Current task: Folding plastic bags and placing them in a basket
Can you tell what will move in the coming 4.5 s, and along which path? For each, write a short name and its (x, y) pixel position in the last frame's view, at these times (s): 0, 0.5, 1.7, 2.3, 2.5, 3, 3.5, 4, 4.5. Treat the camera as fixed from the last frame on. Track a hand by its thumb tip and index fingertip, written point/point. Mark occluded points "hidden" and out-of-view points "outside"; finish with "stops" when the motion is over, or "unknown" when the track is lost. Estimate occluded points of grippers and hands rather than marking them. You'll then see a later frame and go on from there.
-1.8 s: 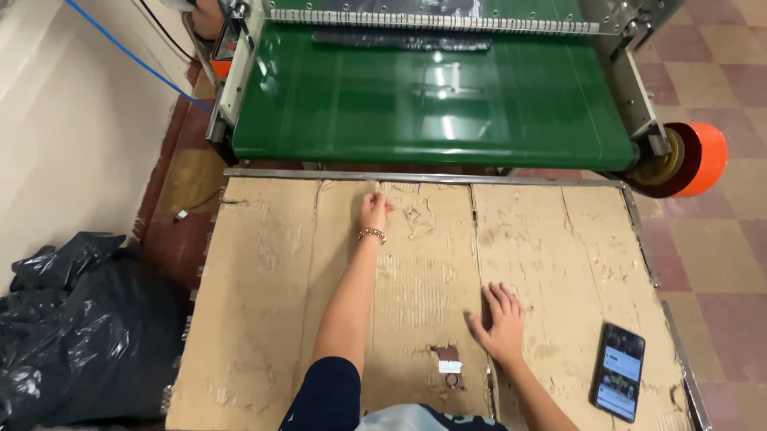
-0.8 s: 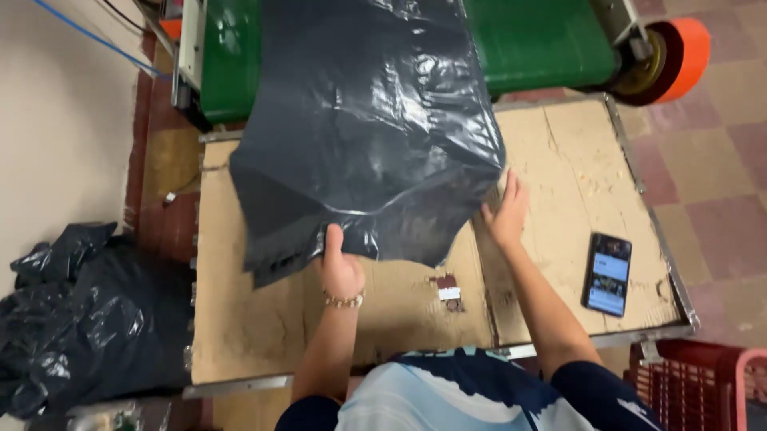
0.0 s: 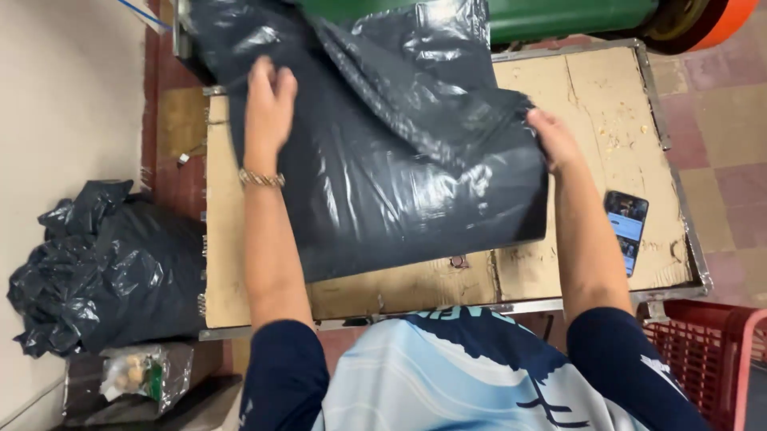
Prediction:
black plastic bag: (389, 150) (393, 141) (394, 173) (395, 173) (394, 170) (401, 173) (392, 189) (390, 195) (398, 189)
left hand: (288, 69)/(268, 58) (296, 263)/(288, 269) (343, 198)/(317, 172) (346, 141)/(320, 117) (366, 141)/(346, 114) (378, 129)/(375, 117) (251, 126)/(277, 129) (353, 149)/(341, 121) (278, 132)/(275, 126)
right hand: (523, 108)/(522, 110) (522, 217)/(533, 199) (441, 179)/(449, 144) (438, 115)/(447, 86) (421, 116)/(425, 87) (466, 60)/(477, 44) (491, 126)/(489, 122) (412, 142)/(413, 110) (481, 94)/(488, 89)

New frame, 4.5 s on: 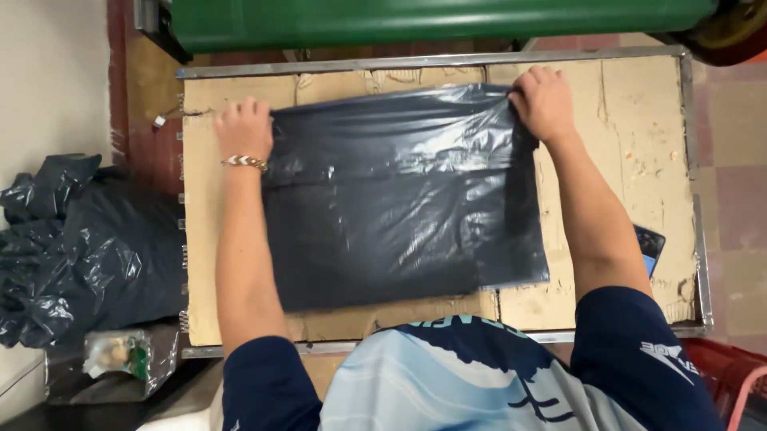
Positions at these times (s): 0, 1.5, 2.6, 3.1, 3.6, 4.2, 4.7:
black plastic bag: (405, 198) (407, 198) (407, 205) (430, 221) (454, 213) (449, 207) (439, 215)
left hand: (267, 118)/(263, 111) (336, 227)/(299, 205) (341, 267)/(334, 263) (371, 209)/(382, 223) (385, 216)/(379, 220) (431, 253)/(430, 216) (442, 266)/(428, 215)
right hand: (511, 91)/(520, 87) (463, 224)/(482, 186) (380, 275)/(374, 240) (434, 277)/(429, 283) (461, 267)/(466, 263) (417, 280)/(432, 237) (451, 214)/(463, 174)

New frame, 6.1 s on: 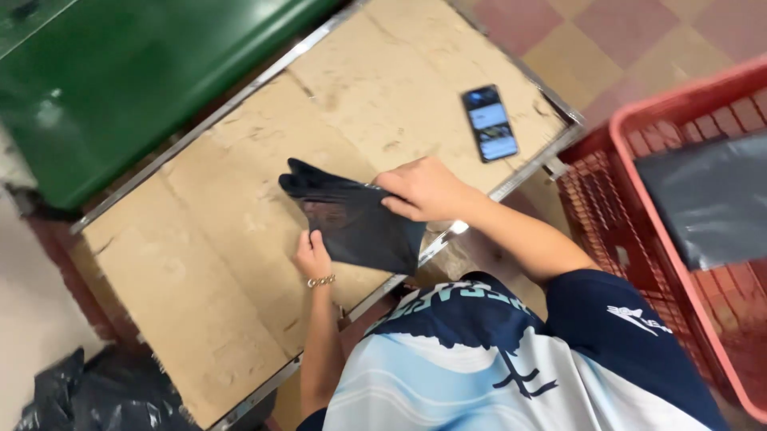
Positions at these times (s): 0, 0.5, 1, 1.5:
black plastic bag: (357, 221) (658, 163) (750, 198) (759, 207)
left hand: (315, 229)/(314, 229) (402, 231)/(413, 241) (460, 250)/(469, 263) (451, 262)/(459, 273)
right hand: (382, 203)/(386, 192) (758, 171)/(752, 165) outside outside

